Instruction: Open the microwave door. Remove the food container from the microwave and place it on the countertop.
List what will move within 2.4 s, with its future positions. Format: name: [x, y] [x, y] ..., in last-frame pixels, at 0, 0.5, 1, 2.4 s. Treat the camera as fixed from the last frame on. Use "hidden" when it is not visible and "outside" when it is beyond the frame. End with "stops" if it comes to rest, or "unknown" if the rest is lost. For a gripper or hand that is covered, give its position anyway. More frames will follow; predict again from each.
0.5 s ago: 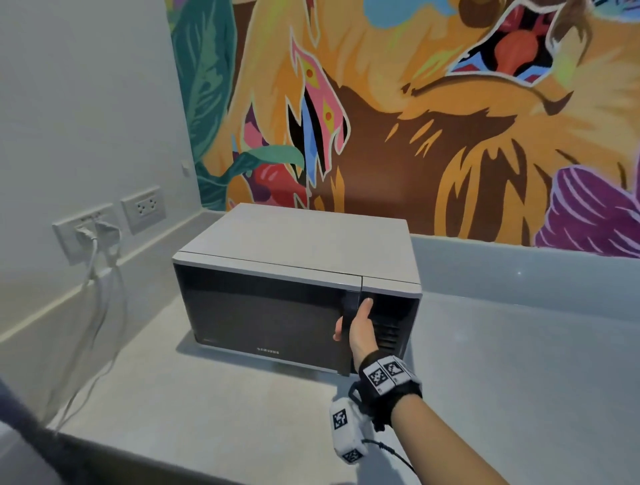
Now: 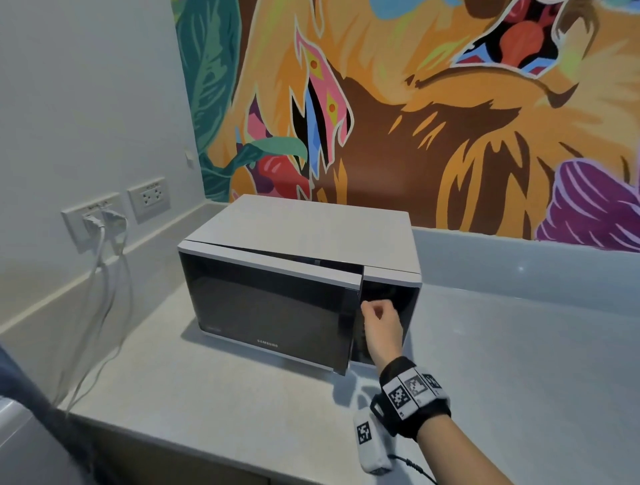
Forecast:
black glass microwave door: hidden [259, 318] [176, 332] [122, 340]
translucent lidded food container: hidden hidden [297, 292] [283, 286]

